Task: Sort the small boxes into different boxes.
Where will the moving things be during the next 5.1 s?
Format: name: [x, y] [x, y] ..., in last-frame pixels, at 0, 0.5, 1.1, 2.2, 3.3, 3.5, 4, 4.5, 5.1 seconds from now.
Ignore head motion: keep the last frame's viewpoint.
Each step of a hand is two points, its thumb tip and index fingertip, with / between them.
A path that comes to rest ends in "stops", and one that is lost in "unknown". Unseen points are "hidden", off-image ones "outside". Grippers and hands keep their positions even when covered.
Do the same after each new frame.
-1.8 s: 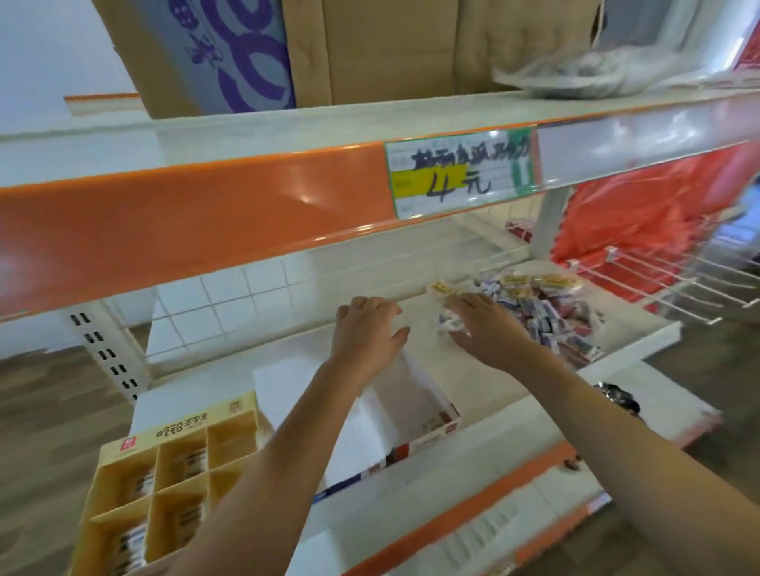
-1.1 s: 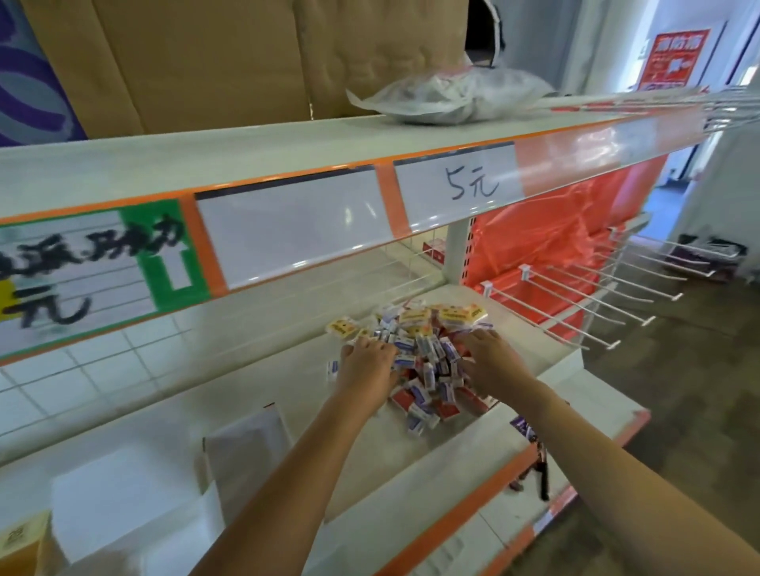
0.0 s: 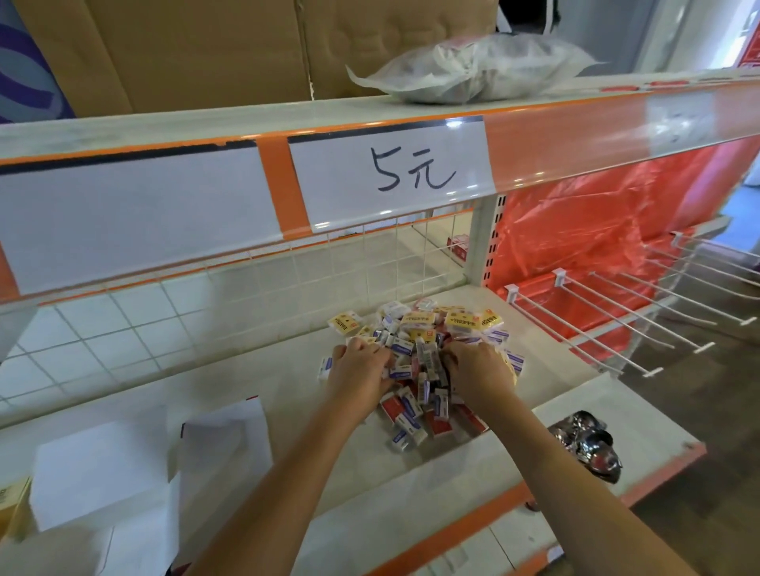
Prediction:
small blue and white eraser: hidden [364, 370] [218, 440] outside outside outside outside outside outside
small blue and white eraser: hidden [452, 352] [287, 413] outside outside outside outside stops
left hand: [399, 372]/[394, 351] [381, 368]/[377, 344] [218, 463]/[211, 445] outside outside outside [29, 569]/[59, 528] [131, 553]/[151, 531] [135, 572]/[151, 563]
right hand: [458, 351]/[448, 346] [453, 358]/[454, 336] [290, 424]/[290, 406] outside/[58, 574] outside outside [87, 549]/[88, 533] [150, 523]/[167, 520] [160, 518]/[189, 521]

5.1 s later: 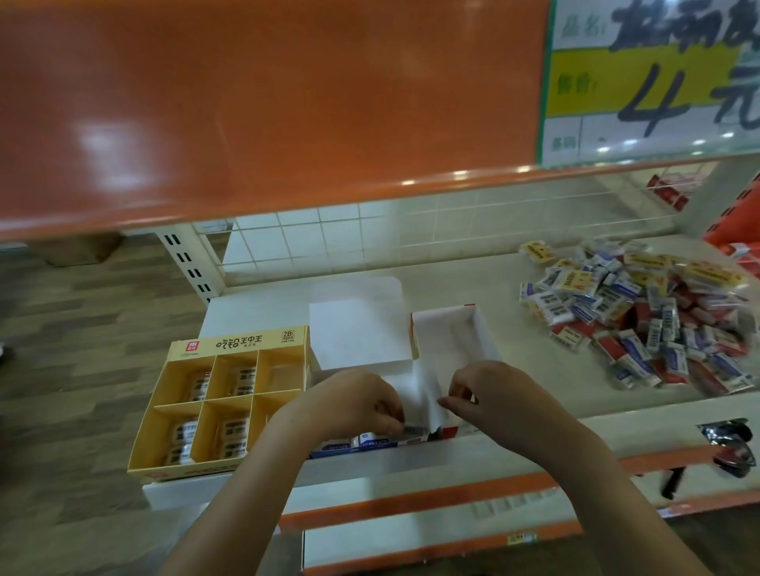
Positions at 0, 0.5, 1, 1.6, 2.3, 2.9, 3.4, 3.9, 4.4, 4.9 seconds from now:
left hand: [408, 421]/[408, 417] [408, 427]/[410, 424] [408, 425]/[409, 418] [409, 416]/[403, 415] [403, 419]/[406, 409] [443, 364]/[436, 360] [603, 348]/[595, 328] [611, 340]/[623, 332] [610, 352]/[612, 329] [627, 351]/[617, 326]
right hand: [433, 387]/[446, 395] [434, 386]/[444, 393] [428, 386]/[439, 393] [430, 385]/[441, 395] [431, 390]/[439, 395] [458, 358]/[462, 354] [613, 331]/[610, 315] [671, 370]/[683, 366] [673, 354]/[695, 359] [690, 364]/[692, 343]

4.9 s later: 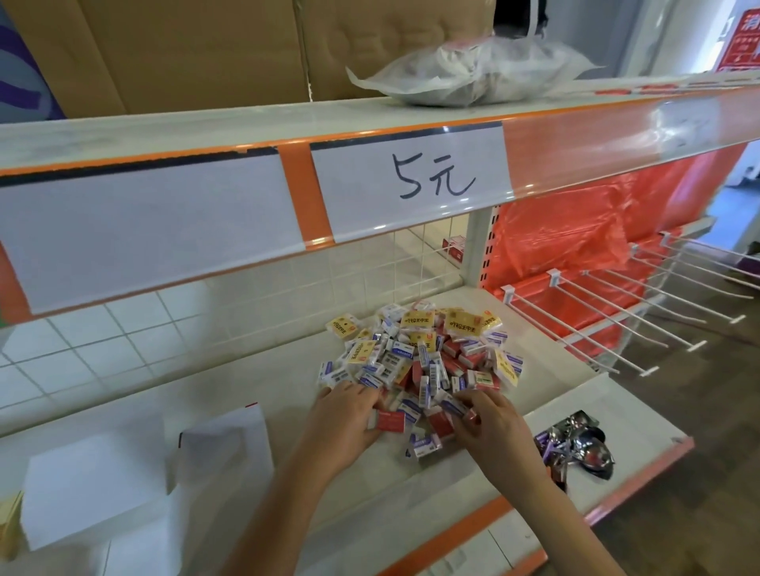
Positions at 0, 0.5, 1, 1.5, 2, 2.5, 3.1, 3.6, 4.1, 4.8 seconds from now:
red and white eraser: [387, 420] [382, 419] [367, 429] [300, 468] [68, 557] outside outside outside [23, 569] [227, 500]
small blue and white eraser: [455, 407] [423, 417] [410, 420] [348, 439] [156, 525] outside outside outside outside hidden
left hand: [396, 418]/[390, 393] [378, 432]/[378, 407] [344, 417]/[361, 444] [284, 461]/[297, 455] [57, 559]/[65, 556] outside outside outside [43, 552]/[40, 541] [229, 490]/[232, 484]
right hand: [451, 415]/[451, 393] [427, 432]/[418, 409] [416, 428]/[403, 403] [363, 446]/[356, 422] [193, 524]/[191, 501] outside outside outside [149, 532]/[138, 515] [296, 491]/[288, 479]

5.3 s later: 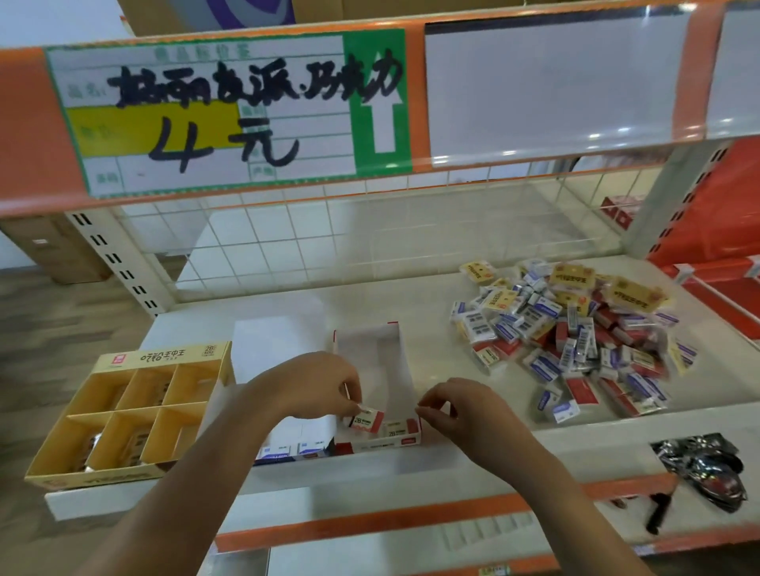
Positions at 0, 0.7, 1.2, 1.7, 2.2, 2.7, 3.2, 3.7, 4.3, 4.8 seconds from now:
small blue and white eraser: hidden hidden hidden hidden hidden [554, 306] [547, 306] [540, 301] [477, 338] [386, 378]
red and white eraser: hidden hidden hidden hidden hidden hidden [638, 335] [651, 342] [533, 349] [435, 378]
left hand: [362, 404]/[360, 399] [360, 420]/[357, 415] [361, 412]/[365, 412] [446, 352]/[445, 342] [552, 328]/[553, 316] [547, 301]/[556, 287] [542, 296]/[544, 280] [544, 296]/[540, 279] [465, 357]/[462, 337] [378, 407]/[372, 375]
right hand: [414, 401]/[414, 397] [411, 401]/[413, 397] [410, 399]/[412, 396] [468, 347]/[466, 342] [617, 366]/[616, 346] [653, 367]/[647, 344] [642, 355]/[632, 330] [639, 347]/[637, 342] [533, 355]/[521, 340] [428, 395]/[420, 365]

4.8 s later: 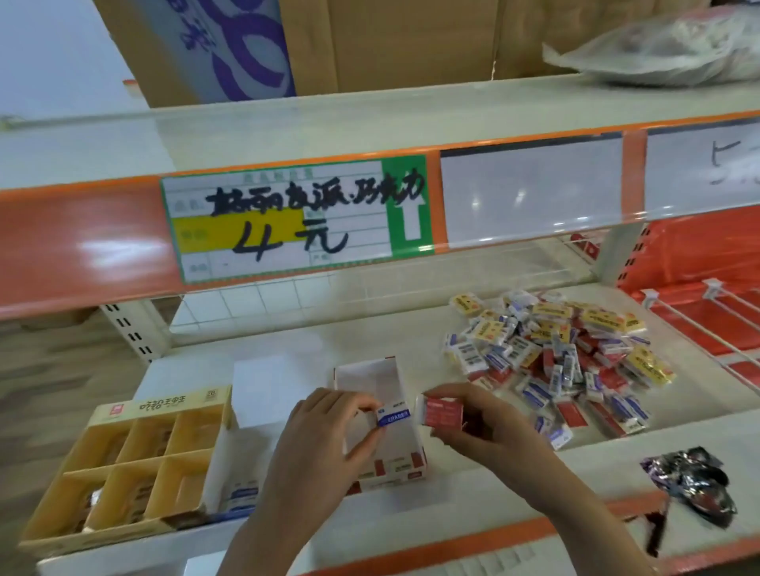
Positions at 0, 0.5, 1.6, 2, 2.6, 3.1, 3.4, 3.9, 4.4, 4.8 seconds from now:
small blue and white eraser: [393, 414] [368, 426] [315, 441] [298, 449] [291, 459] [286, 479] stops
red and white eraser: [441, 412] [417, 407] [365, 434] [364, 452] stops
left hand: [386, 443]/[380, 412] [372, 446]/[354, 427] [308, 462]/[302, 446] [291, 472]/[287, 454] [282, 484]/[283, 459] [288, 463]/[295, 447] [282, 460]/[291, 450] [286, 450]/[306, 446] [306, 430]/[317, 424] [411, 345]/[415, 343]
right hand: [434, 429]/[425, 400] [419, 388]/[411, 430] [353, 418]/[361, 417] [359, 428]/[350, 425] [356, 428]/[352, 426] [347, 423]/[346, 427] [346, 424]/[343, 428] [348, 424]/[346, 430] [358, 411]/[360, 413] [465, 360]/[463, 358]

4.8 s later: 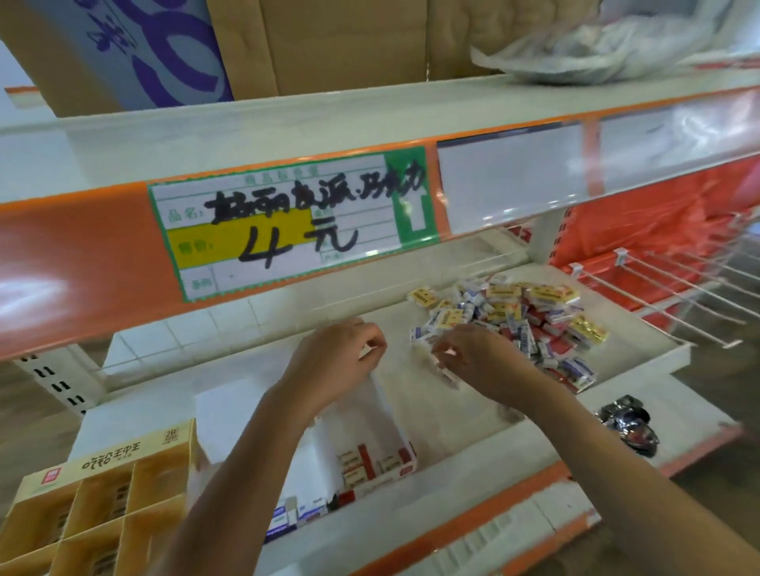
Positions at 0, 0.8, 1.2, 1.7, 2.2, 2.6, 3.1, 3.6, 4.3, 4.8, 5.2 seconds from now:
yellow and white wrapped eraser pack: [503, 292] [508, 291] [504, 293] [506, 287] [536, 310] [523, 362] [438, 425] [315, 488] outside outside outside
yellow and white wrapped eraser pack: [587, 329] [595, 327] [583, 328] [584, 320] [603, 318] [563, 361] [471, 394] [356, 434] [175, 501] [116, 525] [129, 551]
left hand: [383, 343]/[387, 341] [501, 300]/[500, 280] [498, 298]/[501, 281] [500, 287]/[495, 272] [529, 306]/[530, 307] [509, 355]/[515, 361] [430, 412]/[435, 415] [311, 487]/[308, 506] outside/[95, 570] outside outside
right hand: [436, 349]/[433, 348] [594, 334]/[591, 315] [580, 337]/[577, 317] [583, 334]/[585, 320] [602, 321]/[605, 325] [566, 350]/[551, 355] [462, 403]/[458, 401] [355, 443]/[358, 440] [179, 490]/[183, 488] [123, 514]/[121, 501] [130, 539]/[127, 521]

